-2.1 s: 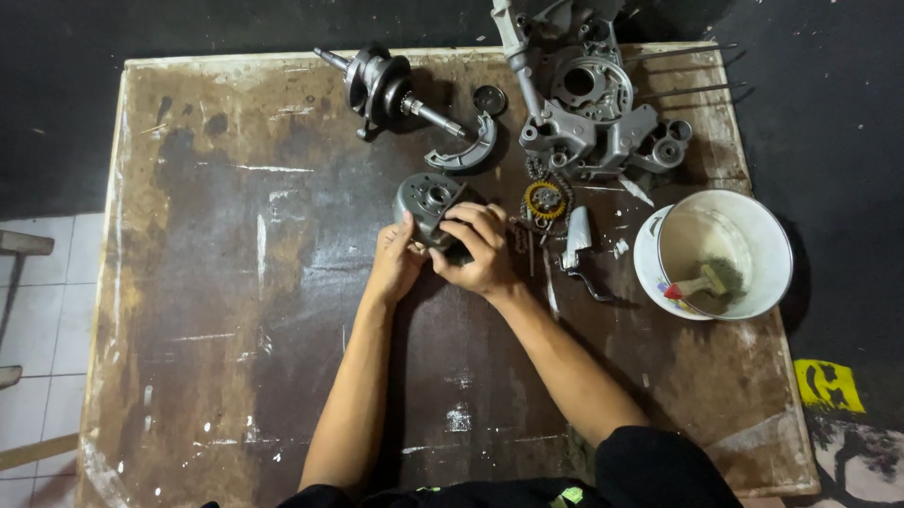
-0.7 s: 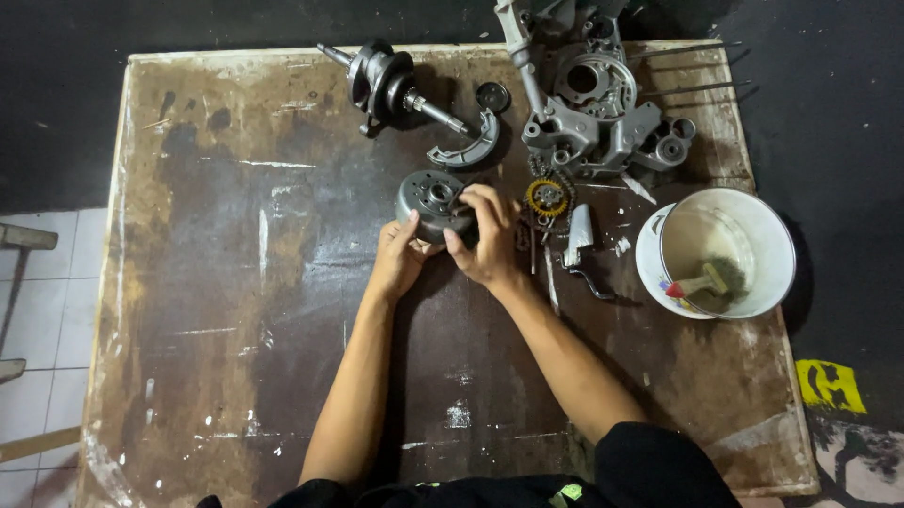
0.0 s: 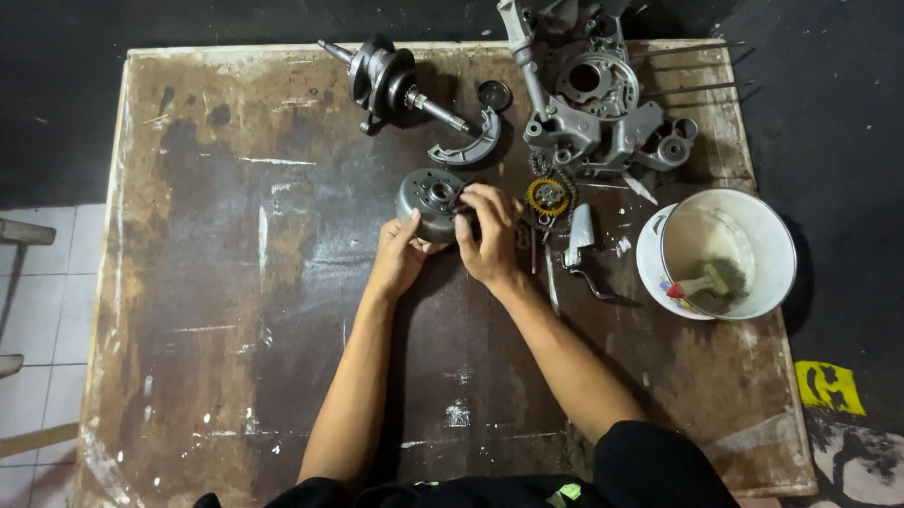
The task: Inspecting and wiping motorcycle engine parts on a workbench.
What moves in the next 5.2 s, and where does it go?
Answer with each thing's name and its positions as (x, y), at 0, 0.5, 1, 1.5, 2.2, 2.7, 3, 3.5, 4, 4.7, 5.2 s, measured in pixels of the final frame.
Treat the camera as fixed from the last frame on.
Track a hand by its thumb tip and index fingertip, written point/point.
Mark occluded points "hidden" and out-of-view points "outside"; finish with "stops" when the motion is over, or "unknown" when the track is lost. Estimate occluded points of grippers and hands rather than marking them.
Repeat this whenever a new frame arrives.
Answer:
small dark sandpaper piece: (466, 214) (458, 223) (459, 223) (463, 217) (467, 213) (451, 233) (458, 232) (453, 227) (464, 216) (465, 219) (455, 229)
left hand: (413, 211)/(433, 214) (412, 216)/(433, 221) (410, 215)/(433, 220) (408, 213)/(433, 221) (402, 208)/(433, 211) (395, 211)/(425, 219) (409, 217)/(429, 228) (403, 211)/(424, 226) (407, 212)/(432, 219) stops
right hand: (455, 222)/(458, 209) (449, 232)/(453, 214) (450, 231)/(453, 213) (448, 234)/(455, 210) (457, 225)/(459, 208) (430, 245)/(448, 217) (437, 241)/(454, 216) stops

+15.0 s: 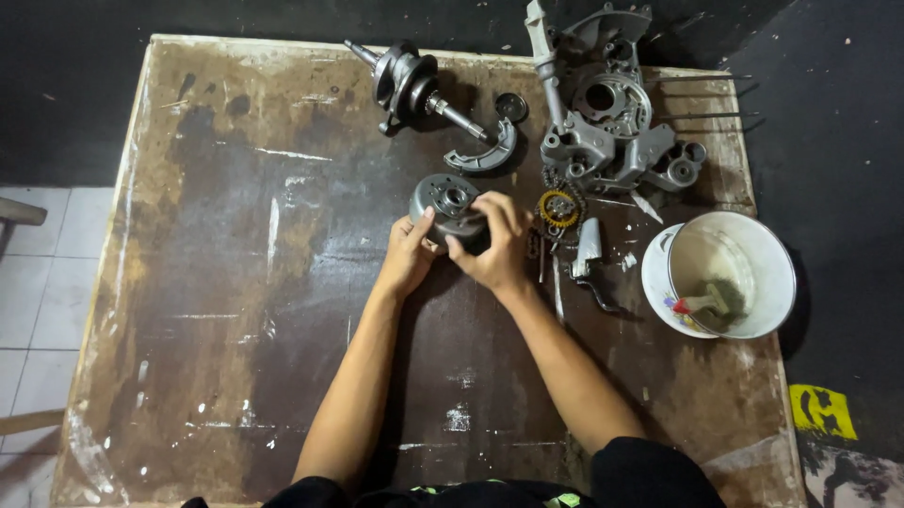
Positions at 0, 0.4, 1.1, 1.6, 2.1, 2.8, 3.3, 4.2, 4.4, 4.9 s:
small dark sandpaper piece: (473, 224) (473, 224) (458, 222) (483, 217) (462, 221) (470, 219) (474, 220) (477, 207) (461, 222) (478, 214)
right hand: (449, 241)/(472, 212) (456, 239)/(473, 210) (455, 242)/(463, 220) (475, 227)/(475, 210) (457, 240)/(463, 220) (461, 232)/(469, 212) (467, 226)/(470, 214) (475, 221)/(475, 209) (464, 239)/(464, 222) (462, 237)/(475, 210)

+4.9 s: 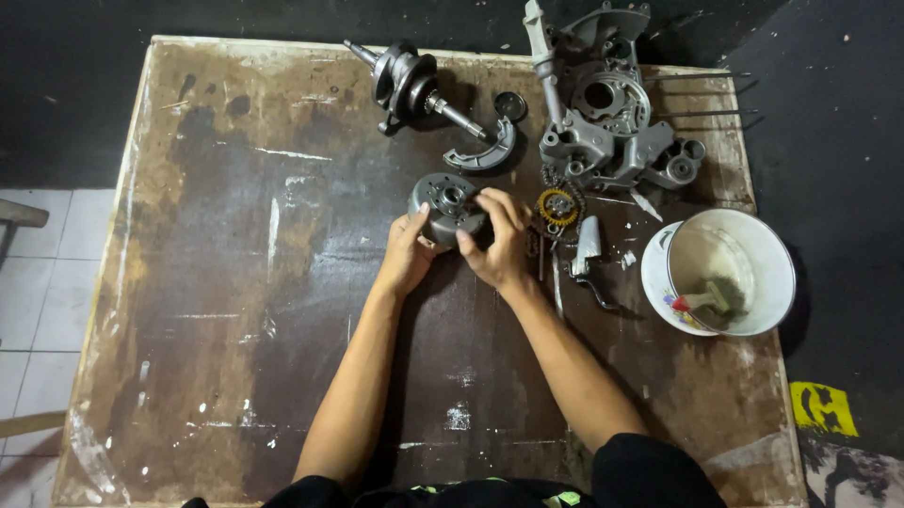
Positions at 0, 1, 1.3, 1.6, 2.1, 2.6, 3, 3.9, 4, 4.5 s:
right hand: (460, 236)/(473, 209) (474, 220)/(476, 203) (472, 222)/(471, 206) (469, 226)/(470, 210) (466, 229)/(469, 212) (471, 222)/(471, 205) stops

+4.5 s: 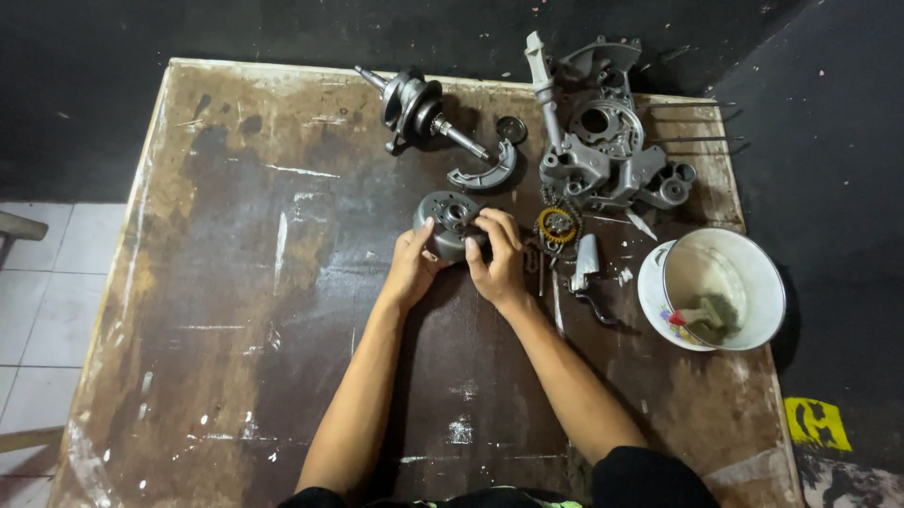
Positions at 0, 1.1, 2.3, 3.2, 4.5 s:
small dark sandpaper piece: (476, 233) (479, 227) (464, 239) (467, 240) (459, 242)
right hand: (468, 239)/(476, 222) (460, 243)/(478, 217) (451, 249)/(463, 232) (456, 249)/(469, 229) (446, 256)/(461, 233)

